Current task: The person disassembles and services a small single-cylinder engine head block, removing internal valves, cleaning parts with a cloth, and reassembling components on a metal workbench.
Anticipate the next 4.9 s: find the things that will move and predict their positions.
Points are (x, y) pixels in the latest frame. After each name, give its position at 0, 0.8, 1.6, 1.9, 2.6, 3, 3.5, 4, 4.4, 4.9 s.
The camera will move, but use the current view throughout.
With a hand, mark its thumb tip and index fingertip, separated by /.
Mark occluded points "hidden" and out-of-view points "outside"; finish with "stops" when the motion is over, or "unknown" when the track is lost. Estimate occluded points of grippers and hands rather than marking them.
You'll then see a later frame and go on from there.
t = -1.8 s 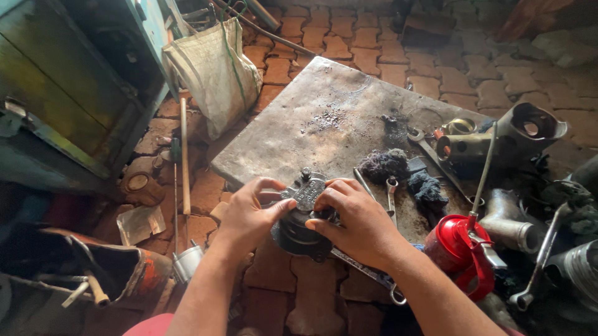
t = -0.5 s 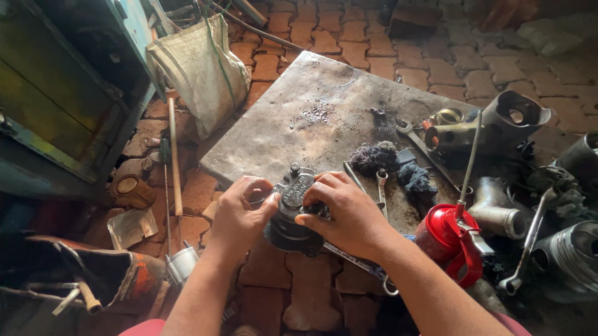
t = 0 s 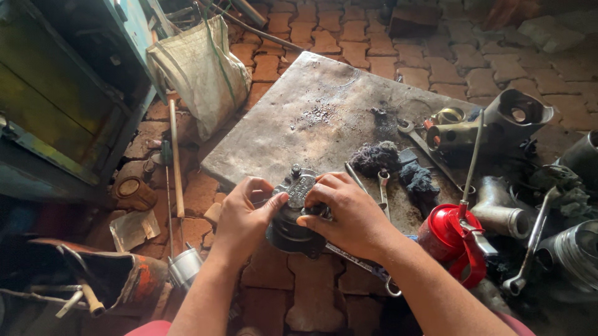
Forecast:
right hand: (300, 225)/(310, 206) (330, 193)/(329, 174) (324, 192)/(326, 182) (317, 191)/(329, 184) (321, 193)/(325, 184) (323, 191)/(327, 182) (324, 182)/(330, 181) (318, 192)/(328, 185) (323, 193)/(326, 184) (324, 193)/(324, 182)

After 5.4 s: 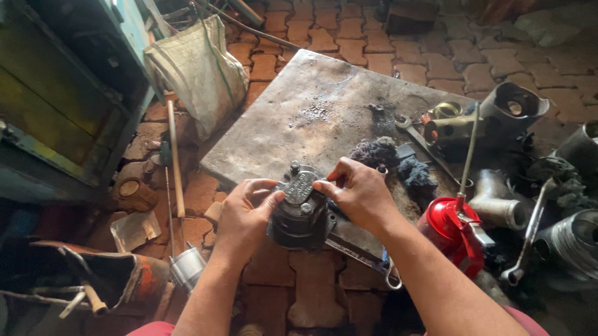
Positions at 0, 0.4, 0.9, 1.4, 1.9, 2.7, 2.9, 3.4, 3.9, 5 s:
left hand: (280, 194)/(276, 184) (277, 193)/(278, 183) (279, 190)/(274, 184) (280, 195)/(280, 185) (283, 188)/(276, 181) (280, 190)/(277, 181) (286, 186)/(277, 183) (282, 192)/(279, 183) (282, 187)/(277, 176) (297, 164)/(292, 158)
right hand: (315, 186)/(331, 182) (319, 188)/(321, 178) (317, 187)/(322, 179) (317, 185)/(325, 178) (318, 184)/(326, 179) (322, 184)/(324, 179) (321, 184)/(325, 179) (318, 183)/(326, 180) (309, 205)/(311, 191) (294, 221)/(307, 201)

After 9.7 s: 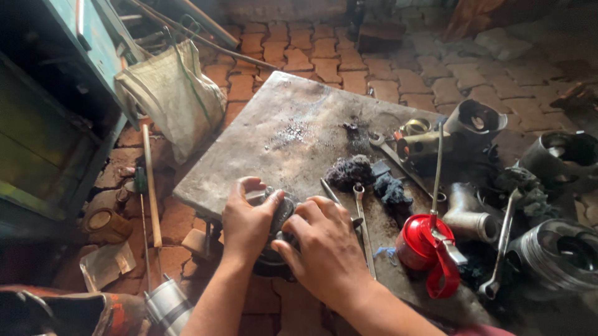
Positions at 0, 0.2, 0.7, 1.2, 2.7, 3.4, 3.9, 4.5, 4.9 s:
left hand: (277, 193)/(260, 182) (276, 188)/(266, 186) (273, 188)/(264, 186) (268, 188)/(271, 177) (275, 191)/(267, 187) stops
right hand: (276, 246)/(286, 230) (272, 245)/(283, 230) (266, 239)/(281, 227) (271, 245)/(282, 231) (275, 248)/(282, 233) (276, 249)/(283, 233) stops

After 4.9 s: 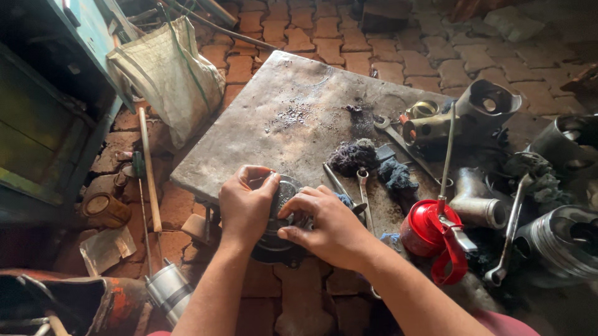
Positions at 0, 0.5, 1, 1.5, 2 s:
long steel ring spanner: (369, 226) (369, 226) (369, 226) (370, 229) (397, 227)
left hand: (275, 176)/(269, 174) (278, 174)/(267, 173) (272, 169)/(269, 167) (268, 163)/(266, 167) (251, 161)/(264, 167)
right hand: (277, 239)/(285, 220) (275, 233)/(291, 219) (344, 251)/(350, 217) (367, 298)/(371, 251) (403, 256)/(417, 241)

